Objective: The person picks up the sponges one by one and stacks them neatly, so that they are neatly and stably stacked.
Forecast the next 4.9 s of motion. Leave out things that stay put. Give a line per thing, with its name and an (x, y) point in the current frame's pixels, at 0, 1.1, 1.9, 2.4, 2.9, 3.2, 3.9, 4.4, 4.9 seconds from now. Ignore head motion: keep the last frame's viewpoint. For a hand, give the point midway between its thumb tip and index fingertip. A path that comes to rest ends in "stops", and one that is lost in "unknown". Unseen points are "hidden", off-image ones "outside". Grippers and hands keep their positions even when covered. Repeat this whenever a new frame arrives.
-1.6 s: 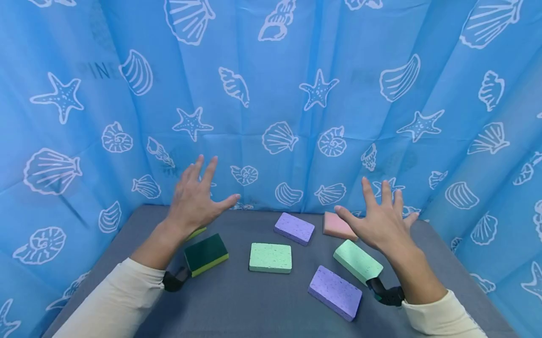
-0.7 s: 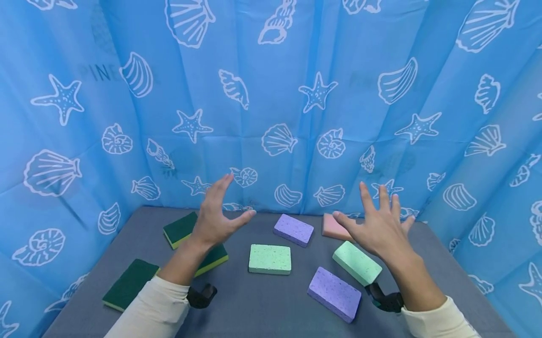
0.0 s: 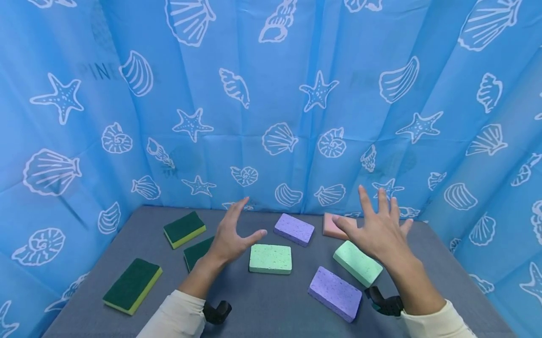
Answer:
left hand: (262, 214) (270, 239) (268, 249) (268, 253) stops

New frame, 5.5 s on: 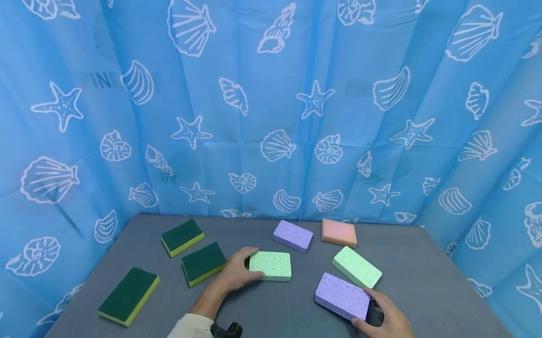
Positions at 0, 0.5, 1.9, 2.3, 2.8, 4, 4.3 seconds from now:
purple sponge: (342, 297) (362, 280) (323, 248) (307, 245) (292, 244) (274, 254) (273, 256)
right hand: (362, 305) (382, 288) (346, 251) (329, 246) (314, 245) (294, 253) (292, 255)

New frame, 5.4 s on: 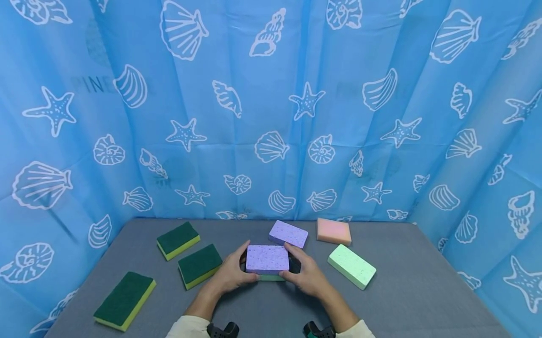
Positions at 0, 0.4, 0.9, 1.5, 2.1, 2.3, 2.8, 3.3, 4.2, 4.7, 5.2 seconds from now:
right hand: (287, 258) (287, 259) (287, 259) (289, 260) (288, 260) (288, 260) (295, 252) (323, 233) (377, 231) (385, 244) (378, 258)

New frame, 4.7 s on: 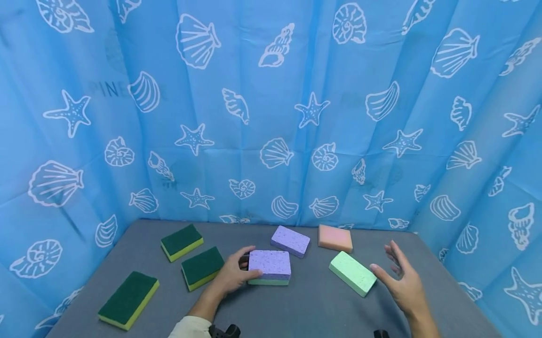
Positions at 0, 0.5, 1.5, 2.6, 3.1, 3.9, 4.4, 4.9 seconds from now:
light green sponge: (353, 273) (353, 273) (355, 272) (360, 264) (358, 255) (350, 243) (334, 240) (317, 239)
right hand: (387, 251) (380, 264) (371, 279) (376, 271) (376, 261) (367, 250) (350, 245) (332, 242)

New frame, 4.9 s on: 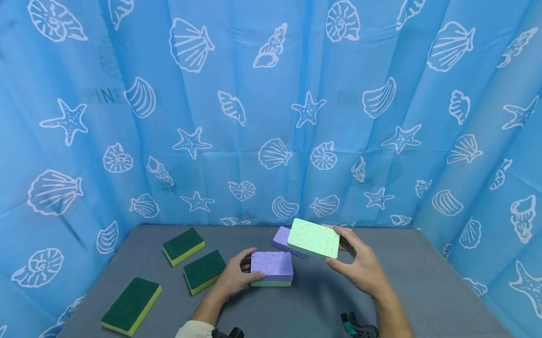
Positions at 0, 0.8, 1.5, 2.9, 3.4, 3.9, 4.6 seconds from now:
light green sponge: (313, 239) (289, 240) (278, 249) (273, 259) stops
right hand: (332, 241) (310, 242) (298, 249) (293, 256) (293, 256) (293, 257) (320, 227)

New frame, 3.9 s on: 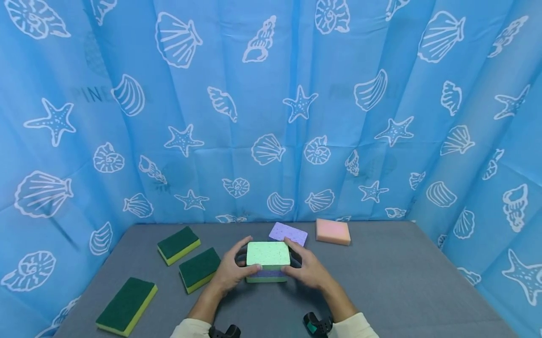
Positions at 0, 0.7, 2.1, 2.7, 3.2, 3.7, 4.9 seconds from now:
purple sponge: (288, 234) (288, 234) (288, 234) (288, 234) (287, 233) (289, 231) (301, 206)
right hand: (288, 252) (314, 222) (305, 240) (305, 241) (308, 239) (311, 234) (330, 212)

